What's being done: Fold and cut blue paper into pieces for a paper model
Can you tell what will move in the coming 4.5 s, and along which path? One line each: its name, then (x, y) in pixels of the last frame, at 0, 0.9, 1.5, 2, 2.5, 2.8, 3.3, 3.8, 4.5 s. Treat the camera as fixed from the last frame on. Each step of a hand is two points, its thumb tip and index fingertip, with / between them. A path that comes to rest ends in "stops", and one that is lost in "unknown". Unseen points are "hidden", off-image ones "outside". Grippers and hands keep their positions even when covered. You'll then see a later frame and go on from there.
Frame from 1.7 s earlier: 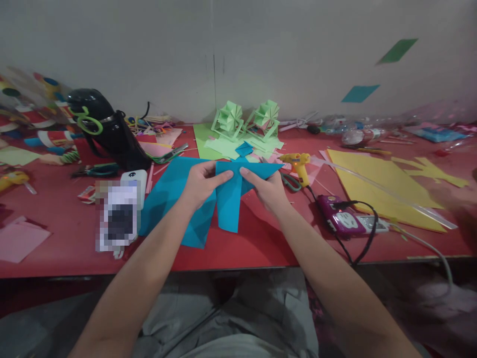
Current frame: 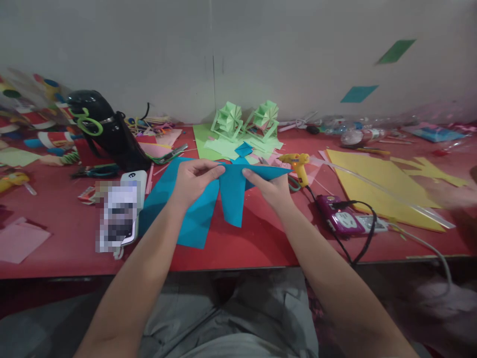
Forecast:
folded blue paper sheet: (238, 184) (241, 176) (248, 169) (257, 165) (250, 158) (229, 168) (223, 198) (241, 213) (211, 182)
left hand: (227, 168)/(222, 170) (236, 172)/(227, 185) (242, 180)/(233, 193) (245, 186)/(235, 190) (228, 168)/(224, 172) (213, 173)/(206, 176) (218, 181)/(216, 183) (235, 191)/(234, 195) (203, 167)/(201, 169)
right hand: (244, 171)/(246, 176) (251, 163)/(253, 167) (259, 159)/(260, 163) (269, 153)/(272, 160) (268, 152)/(267, 154) (257, 158)/(251, 157) (237, 183)/(235, 183) (235, 192)/(237, 198) (250, 173)/(251, 179)

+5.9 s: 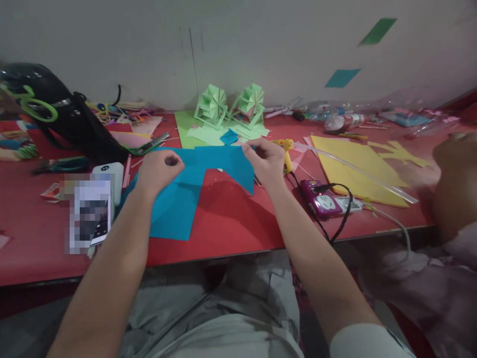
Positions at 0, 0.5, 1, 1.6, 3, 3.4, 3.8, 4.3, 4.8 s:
folded blue paper sheet: (212, 159) (214, 179) (222, 200) (192, 171) (206, 169) (205, 164) (211, 180) (225, 202) (199, 177)
left hand: (183, 164)/(182, 167) (201, 158)/(199, 164) (215, 170)/(215, 175) (176, 149)/(176, 153) (183, 161)/(185, 161) (173, 149)/(175, 152) (197, 156)/(197, 159) (219, 169)/(216, 175) (184, 150)/(184, 154)
right hand: (243, 146)/(240, 150) (224, 163)/(225, 167) (222, 176)/(226, 182) (231, 163)/(232, 170) (224, 164)/(227, 173) (229, 158)/(249, 168) (224, 165)/(224, 168) (222, 175)/(228, 182) (229, 173)/(234, 180)

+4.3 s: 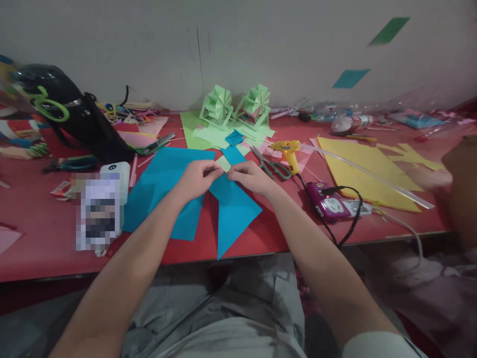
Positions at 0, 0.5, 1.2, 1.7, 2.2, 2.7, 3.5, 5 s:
folded blue paper sheet: (230, 203) (204, 178) (216, 173) (219, 175) (213, 162) (217, 171) (217, 192) (213, 177)
left hand: (224, 170)/(222, 176) (191, 150)/(190, 154) (199, 156)/(201, 150) (205, 165)/(208, 165) (187, 163)/(188, 164) (203, 161)/(204, 165) (206, 168)/(210, 172) (196, 167)/(197, 169)
right hand: (228, 175)/(234, 182) (235, 174)/(240, 181) (227, 165)/(234, 174) (227, 164)/(227, 172) (243, 152)/(256, 166) (230, 163)/(237, 168) (233, 179)/(236, 184) (229, 166)/(225, 170)

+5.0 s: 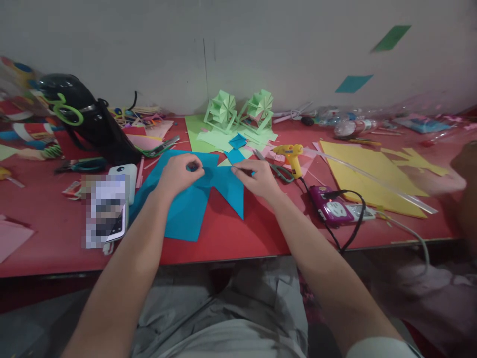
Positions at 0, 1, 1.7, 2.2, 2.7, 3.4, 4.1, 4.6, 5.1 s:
folded blue paper sheet: (217, 179) (214, 166) (223, 188) (221, 176) (223, 175) (225, 199) (224, 196) (221, 191) (221, 189)
left hand: (201, 169)/(202, 171) (220, 174)/(216, 144) (213, 187)/(223, 166) (214, 174)/(218, 168) (195, 143)/(211, 161) (221, 186)/(225, 180) (219, 186)/(225, 180) (217, 180)/(221, 173) (220, 183)/(220, 175)
right hand: (233, 169)/(229, 173) (226, 171)/(228, 152) (237, 173)/(238, 161) (246, 166)/(234, 157) (240, 160)/(244, 159) (233, 177)/(237, 175) (238, 177)/(243, 180) (234, 174)/(244, 181) (234, 173)/(244, 182)

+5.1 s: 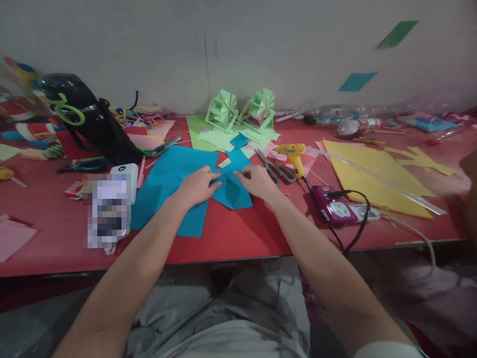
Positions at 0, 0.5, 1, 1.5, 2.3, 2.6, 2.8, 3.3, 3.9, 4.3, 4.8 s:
folded blue paper sheet: (222, 189) (222, 189) (222, 189) (220, 186) (221, 187) (220, 187) (218, 184) (217, 182) (211, 176) (205, 170) (203, 171)

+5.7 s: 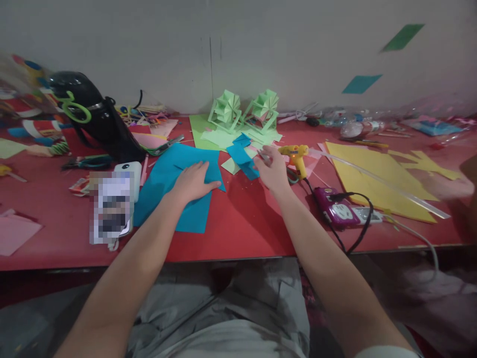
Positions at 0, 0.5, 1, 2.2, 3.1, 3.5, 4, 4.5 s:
folded blue paper sheet: (205, 172) (211, 166) (238, 158) (228, 163) (236, 176) (233, 179) (230, 192) (228, 191)
left hand: (219, 182)/(210, 163) (224, 171)/(225, 158) (239, 181)/(234, 153) (218, 162)/(213, 157) (230, 179)/(227, 166) (234, 175)/(228, 166) (229, 169)/(226, 163) (231, 173)/(225, 161)
right hand: (255, 157)/(259, 146) (246, 154)/(242, 164) unknown

